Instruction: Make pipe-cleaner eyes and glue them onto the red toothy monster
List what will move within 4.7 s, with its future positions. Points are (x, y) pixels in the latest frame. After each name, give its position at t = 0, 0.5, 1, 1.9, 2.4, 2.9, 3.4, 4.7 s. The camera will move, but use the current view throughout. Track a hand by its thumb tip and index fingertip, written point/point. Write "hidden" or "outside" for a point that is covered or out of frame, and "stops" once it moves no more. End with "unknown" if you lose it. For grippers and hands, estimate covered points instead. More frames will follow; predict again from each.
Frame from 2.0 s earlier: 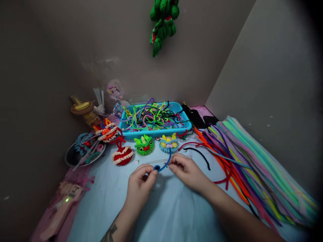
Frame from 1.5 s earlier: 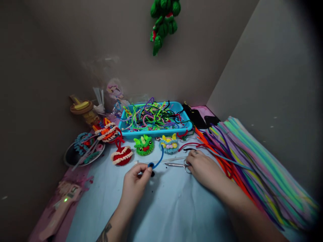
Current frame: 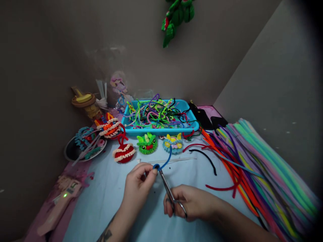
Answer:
blue and black coiled pipe-cleaner eye: (156, 167) (161, 172) (164, 175) (159, 170) (160, 170) (161, 171) (164, 173) (151, 162)
small metal scissors: (170, 194) (174, 197) (175, 196) (177, 196) (172, 200) (174, 199) (177, 197) (187, 164)
short blue pipe-cleaner length: (169, 157) (176, 166) (175, 164) hidden hidden hidden hidden (156, 170)
left hand: (155, 170)/(156, 175) (159, 174)/(160, 179) (159, 178)/(163, 179) (158, 171)/(157, 177) (158, 172)/(158, 179) (160, 172)/(161, 179) (163, 175)/(163, 181) (153, 165)/(151, 171)
right hand: (175, 217)/(169, 217) (181, 220)/(173, 226) unknown

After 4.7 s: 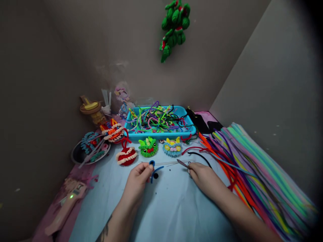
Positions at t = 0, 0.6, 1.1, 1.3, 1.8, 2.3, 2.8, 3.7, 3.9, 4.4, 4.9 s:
blue and black coiled pipe-cleaner eye: (152, 163) (162, 175) (164, 177) (164, 176) (162, 174) (162, 172) (163, 173) (160, 169) (135, 157) (135, 158) (147, 165)
left hand: (154, 165)/(153, 172) (162, 176)/(160, 178) (165, 179)/(163, 182) (165, 179)/(161, 184) (163, 177)/(158, 183) (162, 174)/(158, 181) (163, 176)/(160, 184) (158, 171)/(156, 176) (138, 160)/(137, 166) (137, 160)/(137, 166) (148, 169)/(148, 174)
right hand: (191, 170)/(187, 172) (171, 178)/(164, 176) (172, 178)/(164, 177) (171, 177)/(165, 177) (168, 173)/(165, 170) (167, 173)/(166, 173) (165, 171)/(169, 177) (167, 167)/(168, 170) (170, 166)/(171, 169) (156, 164)/(154, 165) (150, 164)/(152, 167)

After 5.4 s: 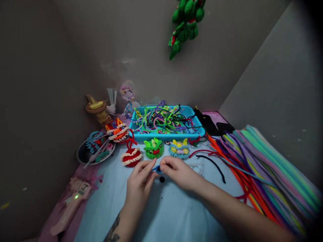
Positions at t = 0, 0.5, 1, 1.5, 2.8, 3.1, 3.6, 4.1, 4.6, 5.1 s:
left hand: (155, 173)/(157, 161) (159, 175)/(161, 167) (162, 177)/(159, 171) (160, 176)/(160, 168) (161, 177)/(161, 168) (160, 176)/(160, 170) (153, 175)/(160, 172) (157, 175)/(156, 161) (157, 170)/(153, 166) (159, 173)/(156, 169)
right hand: (161, 167)/(164, 172) (162, 170)/(163, 172) (160, 174)/(164, 177) (162, 171)/(163, 173) (164, 169)/(164, 175) (163, 167)/(164, 175) (160, 171)/(164, 176) (163, 169)/(166, 171) (162, 167)/(162, 169) (163, 172)/(163, 174)

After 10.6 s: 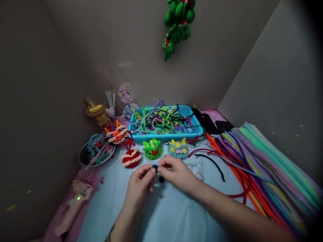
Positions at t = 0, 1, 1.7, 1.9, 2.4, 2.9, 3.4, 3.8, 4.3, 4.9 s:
left hand: (157, 169)/(157, 167) (155, 167)/(154, 167) (156, 168)/(154, 168) (156, 169)/(155, 167) (156, 169)/(154, 169) (155, 169)/(152, 161) (156, 175)/(159, 167) (157, 175)/(158, 164) (155, 174)/(153, 167) (158, 176)/(157, 165)

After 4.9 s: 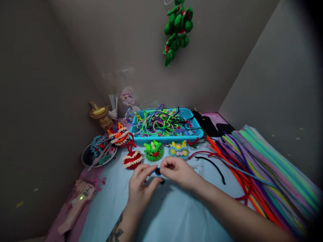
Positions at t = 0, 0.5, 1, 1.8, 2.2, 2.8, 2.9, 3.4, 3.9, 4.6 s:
blue and black coiled pipe-cleaner eye: (157, 171) (157, 171) (124, 162) (126, 162) (129, 162) (130, 163) (131, 164) (129, 164) (129, 164) (132, 163)
left hand: (159, 177)/(157, 166) (156, 175)/(156, 168) (128, 163)/(123, 160) (125, 163)/(124, 162) (128, 163)/(126, 163) (127, 163)/(126, 164) (128, 164)/(127, 165) (129, 164)/(129, 167) (126, 164)/(127, 165) (130, 169)/(134, 163)
right hand: (160, 171)/(162, 172) (159, 169)/(161, 171) (160, 163)/(161, 167) (160, 165)/(160, 169) (158, 168)/(160, 172) (147, 163)/(142, 158) (144, 158)/(139, 149) (142, 162)/(137, 152) (147, 160)/(138, 152) (145, 164)/(136, 162)

